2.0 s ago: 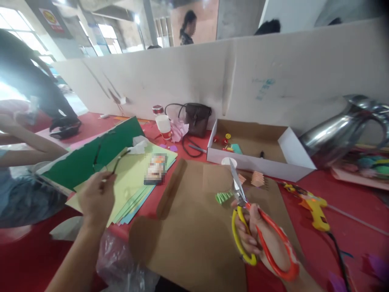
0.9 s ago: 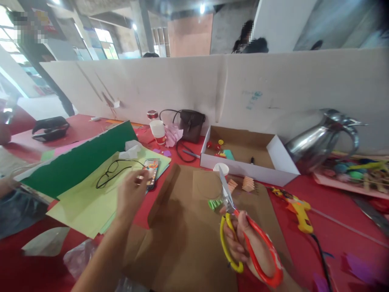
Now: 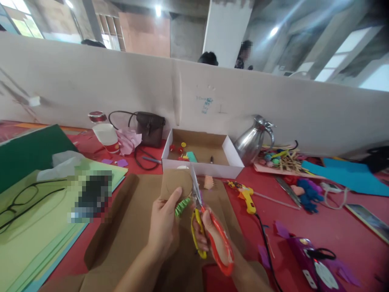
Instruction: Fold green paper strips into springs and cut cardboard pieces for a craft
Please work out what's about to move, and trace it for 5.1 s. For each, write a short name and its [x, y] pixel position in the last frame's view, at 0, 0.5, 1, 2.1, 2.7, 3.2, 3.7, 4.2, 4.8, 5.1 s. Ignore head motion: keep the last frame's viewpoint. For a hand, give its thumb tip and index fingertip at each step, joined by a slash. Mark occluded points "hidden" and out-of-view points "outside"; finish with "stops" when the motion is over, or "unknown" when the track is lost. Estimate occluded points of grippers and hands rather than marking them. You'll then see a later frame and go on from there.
small brown cardboard piece: [177, 185] [178, 185] [177, 184] [166, 184] [173, 187] [167, 190] [164, 187] [171, 189] stops
left hand: [183, 190]/[185, 188] [184, 191]/[185, 190] [180, 189]/[182, 189] [173, 185]/[173, 180] [180, 192]/[179, 184] [175, 194]/[175, 186] [171, 189]/[170, 184] [183, 192]/[182, 188] stops
right hand: [197, 212]/[188, 213] [197, 211]/[191, 212] [200, 209]/[192, 213] [194, 216]/[190, 222] unknown

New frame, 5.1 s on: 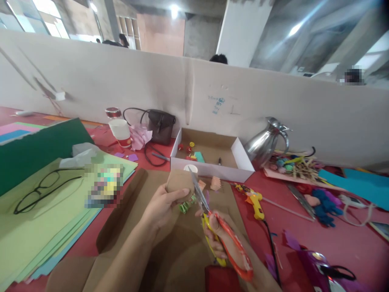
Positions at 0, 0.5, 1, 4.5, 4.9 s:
small brown cardboard piece: [180, 183] [178, 184] [174, 185] [180, 194] [178, 195]
left hand: [189, 191]/[188, 186] [186, 191]/[186, 185] [181, 194]/[182, 189] [188, 192]/[189, 189] [185, 195]/[187, 192]
right hand: [211, 213]/[199, 217] [211, 215]/[199, 219] [208, 218]/[199, 223] [200, 230]/[192, 226] [216, 214]/[210, 249]

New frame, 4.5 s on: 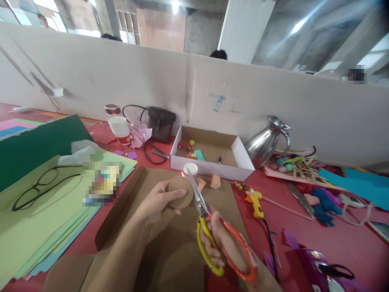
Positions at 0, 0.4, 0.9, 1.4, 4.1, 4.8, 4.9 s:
red and yellow scissors: [207, 217] [206, 218] [205, 215] [206, 216] [232, 202] [236, 196] [230, 201]
small brown cardboard piece: [180, 192] [178, 193] [178, 188] [179, 192] [178, 220] [152, 241] [140, 245]
left hand: [187, 191]/[189, 188] [184, 193]/[186, 191] [185, 183]/[182, 180] [189, 192]/[186, 189] [190, 225]/[189, 210] [161, 243]/[160, 243] [153, 242]/[150, 244]
right hand: [199, 228]/[192, 225] [216, 213]/[210, 248] [212, 209]/[195, 224] [217, 210]/[198, 226] [250, 198]/[218, 203] [231, 196]/[231, 209] unknown

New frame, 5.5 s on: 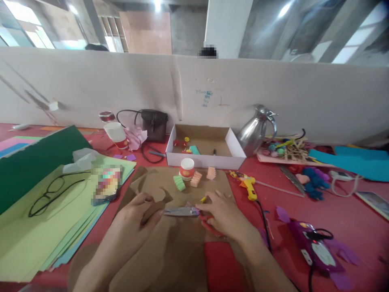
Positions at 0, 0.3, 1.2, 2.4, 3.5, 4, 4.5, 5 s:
red and yellow scissors: [199, 213] [202, 214] [202, 214] [246, 216] [236, 209] stops
small brown cardboard piece: [153, 211] [183, 220] [162, 212] [176, 204] [181, 213] stops
curved cardboard scrap: hidden [186, 178] [217, 143] stops
left hand: [160, 211]/[161, 216] [186, 219]/[192, 227] [167, 203]/[170, 203] [176, 208]/[174, 193] [170, 224]/[172, 209] [172, 224]/[174, 206] [170, 223]/[168, 201] [182, 175]/[176, 161]
right hand: [207, 213]/[195, 207] [199, 195]/[197, 195] [216, 150]/[216, 156] [259, 240]/[251, 217] unknown

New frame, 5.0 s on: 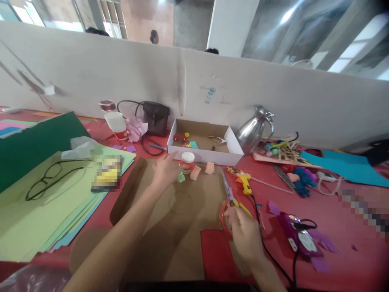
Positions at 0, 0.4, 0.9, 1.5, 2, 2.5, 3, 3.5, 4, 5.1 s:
short red and white paper cup: [188, 161] [187, 155] [180, 196] [173, 186] [156, 178] stops
yellow hot glue gun: [244, 179] [244, 179] [244, 179] [244, 179] [245, 178] [260, 171] [226, 181] [199, 191] [196, 187] [205, 187]
left hand: [182, 166]/[177, 153] [190, 157]/[186, 146] [180, 200]/[180, 183] [173, 192]/[168, 174] [162, 198]/[163, 184] [171, 222]/[180, 214] [170, 228]/[178, 214] stops
right hand: [232, 210]/[227, 216] [217, 222]/[210, 217] [216, 223]/[210, 220] [239, 200]/[234, 196] [244, 186]/[247, 187] [253, 178]/[250, 175] [219, 192]/[215, 190] [196, 196]/[194, 200] [192, 192]/[191, 192] [200, 191]/[203, 197]

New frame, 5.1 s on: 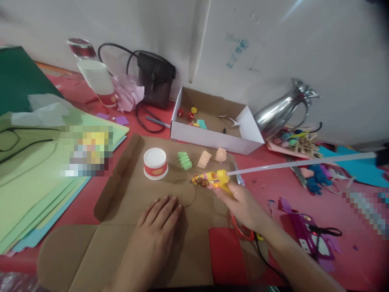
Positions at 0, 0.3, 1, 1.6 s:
yellow hot glue gun: [216, 179] [221, 182] [226, 197] [207, 188]
right hand: [215, 186]/[214, 191] [220, 191]/[221, 197] [225, 205]/[225, 210] [206, 197]/[203, 192]

